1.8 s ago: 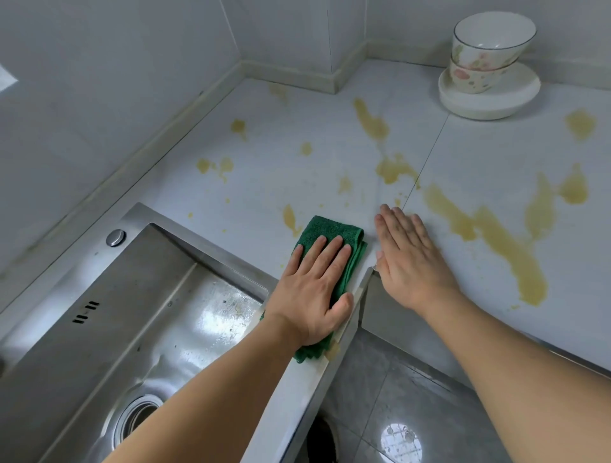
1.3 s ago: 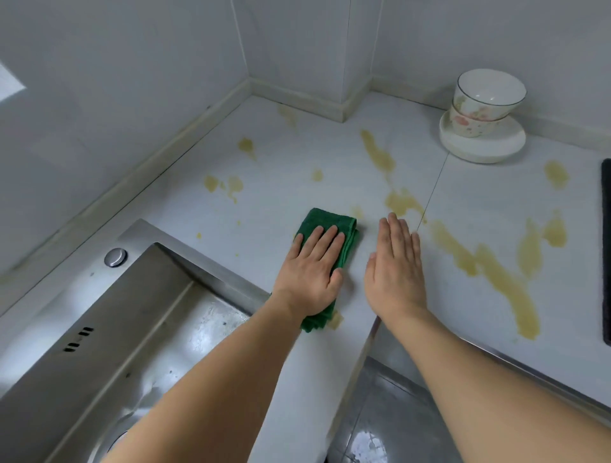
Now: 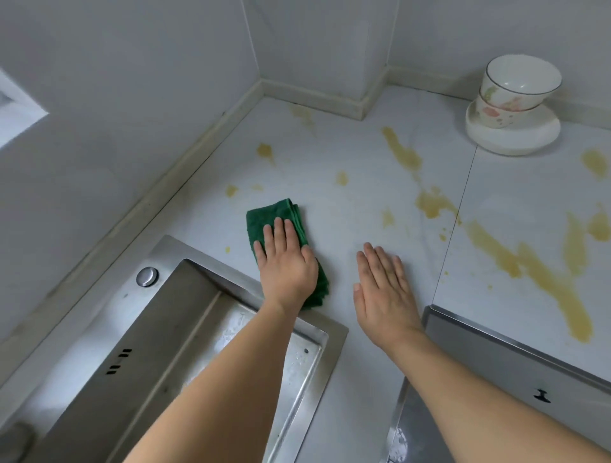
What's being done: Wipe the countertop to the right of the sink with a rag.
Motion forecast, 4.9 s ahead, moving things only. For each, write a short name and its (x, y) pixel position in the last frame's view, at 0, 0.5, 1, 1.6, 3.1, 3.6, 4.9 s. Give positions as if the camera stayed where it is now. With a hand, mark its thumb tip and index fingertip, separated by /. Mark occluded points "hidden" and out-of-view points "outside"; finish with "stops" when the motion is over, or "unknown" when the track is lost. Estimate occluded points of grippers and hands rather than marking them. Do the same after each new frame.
green folded rag: (285, 250) (206, 224) (201, 219) (226, 222) (251, 187) (254, 212) (253, 181)
left hand: (300, 244)/(284, 219) (215, 215)/(192, 199) (210, 211)/(186, 197) (236, 213)/(212, 197) (261, 180)/(247, 162) (235, 207)/(227, 181) (213, 214)/(198, 196)
right hand: (358, 282)/(364, 256) (284, 244)/(287, 214) (284, 242)/(286, 212) (285, 243)/(285, 212) (288, 246)/(294, 222) (287, 242)/(289, 216) (234, 178)/(231, 157)

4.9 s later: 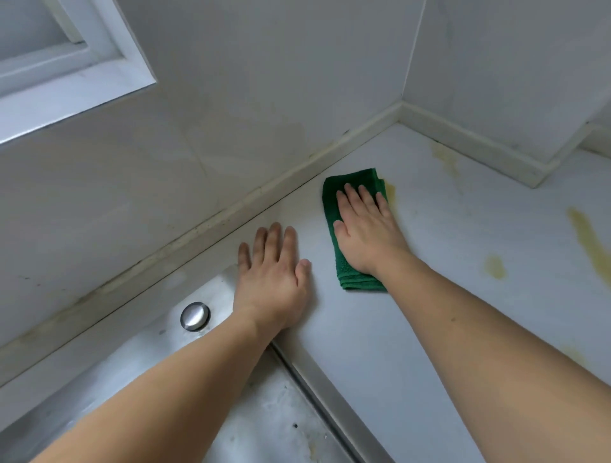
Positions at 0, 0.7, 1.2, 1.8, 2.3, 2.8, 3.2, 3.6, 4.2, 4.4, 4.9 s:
green folded rag: (359, 227) (378, 173) (397, 182) (400, 156) (436, 187) (430, 191) (412, 254) (418, 167) (397, 272) (399, 235) (402, 169)
left hand: (299, 257)/(287, 226) (345, 195)/(337, 172) (344, 193)/(338, 170) (344, 193)/(339, 168) (344, 193)/(338, 168) (341, 194)/(338, 170) (340, 195)/(337, 170) stops
right hand: (338, 217)/(341, 188) (362, 163)/(356, 141) (381, 169)/(386, 144) (386, 144)/(394, 124) (420, 169)/(435, 147) (416, 175)/(435, 156) (395, 233)/(420, 206) (403, 155)/(418, 136) (378, 254)/(398, 229) (382, 215)/(402, 190) (388, 157)/(403, 138)

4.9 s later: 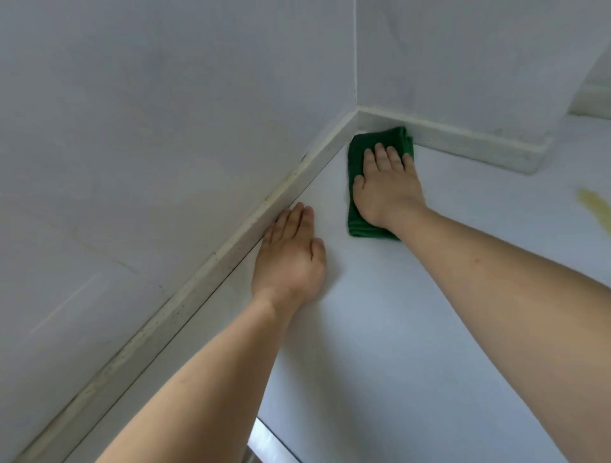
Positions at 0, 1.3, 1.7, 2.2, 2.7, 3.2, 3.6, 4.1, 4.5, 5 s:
green folded rag: (381, 181) (440, 193) (437, 234) (341, 269) outside outside (522, 218) (552, 248) outside (580, 194)
left hand: (311, 234)/(304, 202) (400, 258)/(371, 219) (269, 290)/(259, 257) (263, 293)/(254, 260) (344, 336)/(322, 298) (437, 278)/(427, 231) (456, 255)/(430, 214) (449, 253)/(428, 213) (449, 256)/(428, 217) (459, 257)/(431, 215)
right hand: (361, 173)/(373, 146) (423, 184)/(422, 153) (407, 218)/(420, 184) (315, 261)/(321, 221) outside (581, 325)/(591, 267) (502, 205)/(500, 167) (530, 234)/(531, 194) (591, 300)/(595, 245) (559, 178)/(581, 149)

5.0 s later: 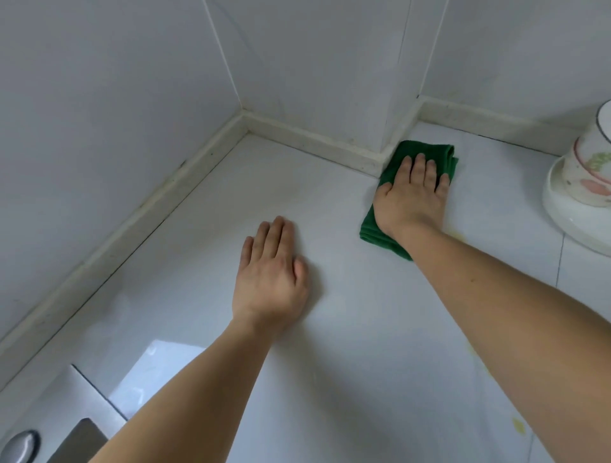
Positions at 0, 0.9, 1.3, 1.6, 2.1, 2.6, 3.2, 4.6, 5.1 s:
green folded rag: (411, 197) (423, 250) (427, 203) (442, 161) (297, 278) (445, 312) (481, 177) (513, 254) (494, 347)
left hand: (297, 257)/(287, 220) (436, 233)/(429, 189) (452, 205)/(443, 170) (466, 167)/(459, 139) (321, 269)/(281, 248) (478, 325)/(455, 274) (509, 185)/(498, 155) (539, 275)/(539, 234) (523, 372)/(515, 313)
right hand: (392, 184)/(413, 158) (512, 256)/(510, 224) (520, 261)/(520, 222) (520, 250)/(521, 210) (511, 253)/(510, 216) (570, 298)/(555, 253) (565, 302)/(572, 260) (581, 304)/(579, 260) (575, 302)/(581, 260)

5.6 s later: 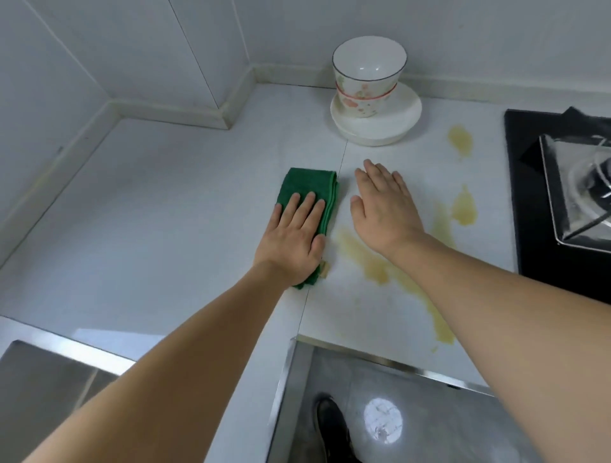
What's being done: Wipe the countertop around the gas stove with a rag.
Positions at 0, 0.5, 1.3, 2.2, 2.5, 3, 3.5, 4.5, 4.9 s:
green folded rag: (303, 224) (303, 288) (340, 211) (366, 215) (367, 273) (368, 280) (336, 199) (366, 210) (380, 246)
left hand: (320, 232)/(318, 199) (331, 295)/(316, 249) (369, 218)/(354, 184) (395, 220)/(376, 188) (401, 275)/(381, 231) (400, 285)/(378, 240) (367, 198)/(333, 176) (397, 216)/(375, 185) (416, 248)/(390, 211)
right hand: (357, 192)/(361, 163) (498, 268)/(514, 234) (499, 267)/(514, 230) (502, 265)/(524, 228) (504, 264)/(528, 227) (505, 264)/(529, 229) (509, 269)/(522, 229) (502, 263)/(519, 229) (501, 264)/(518, 228)

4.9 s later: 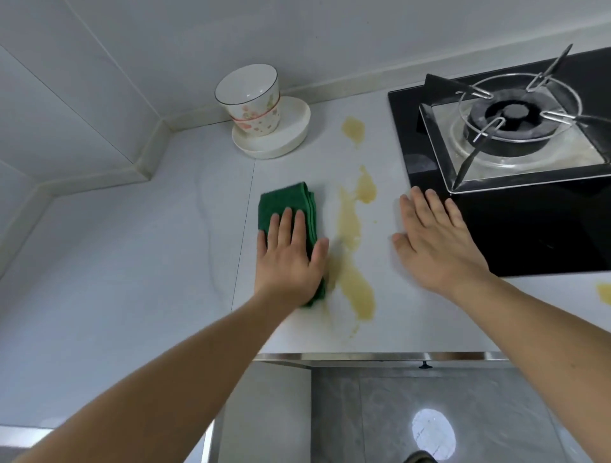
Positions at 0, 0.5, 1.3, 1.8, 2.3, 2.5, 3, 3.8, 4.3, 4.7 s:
green folded rag: (291, 243) (304, 298) (322, 292) (333, 290) (348, 204) (351, 198) (381, 221) (355, 258) (345, 131) (350, 168)
left hand: (320, 236)/(295, 208) (341, 297)/(309, 257) (326, 264)/(326, 247) (342, 263)/(330, 230) (354, 184)/(342, 162) (357, 183)/(347, 160) (393, 199)/(380, 173) (365, 231)/(357, 206) (352, 113)/(343, 99) (362, 144)/(354, 125)
right hand: (400, 228)/(408, 191) (400, 228)/(409, 191) (400, 227)/(406, 191) (401, 228)/(407, 193) (405, 226)/(407, 192) (402, 222)/(407, 191) (445, 234)/(427, 207) (400, 196)/(387, 169) (397, 163)/(404, 146) (392, 148)/(402, 126)

